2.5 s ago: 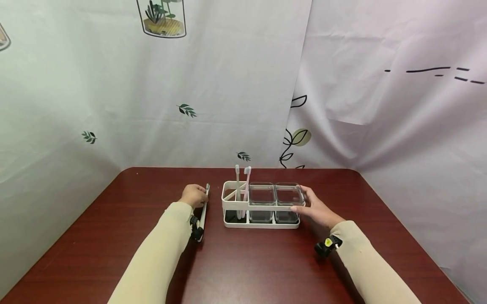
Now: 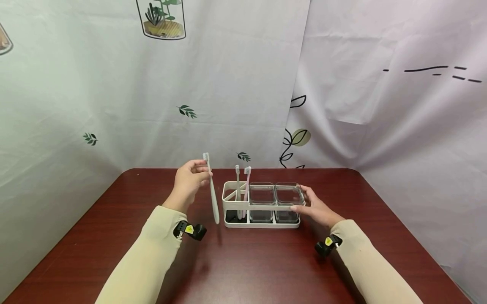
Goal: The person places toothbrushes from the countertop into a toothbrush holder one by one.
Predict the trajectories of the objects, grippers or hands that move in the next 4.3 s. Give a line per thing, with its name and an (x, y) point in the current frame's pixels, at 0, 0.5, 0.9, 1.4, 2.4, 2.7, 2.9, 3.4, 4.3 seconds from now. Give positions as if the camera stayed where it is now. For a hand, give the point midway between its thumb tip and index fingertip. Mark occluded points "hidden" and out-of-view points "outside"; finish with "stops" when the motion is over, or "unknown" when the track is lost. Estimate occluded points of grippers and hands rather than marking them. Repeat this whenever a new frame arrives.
white toothbrush: (212, 189) (217, 181) (223, 175) (227, 169) (236, 177) (240, 179) (241, 182) (242, 190) (245, 199)
left hand: (205, 168) (206, 161) (211, 155) (215, 151) (230, 164) (235, 169) (237, 172) (241, 178) (246, 187)

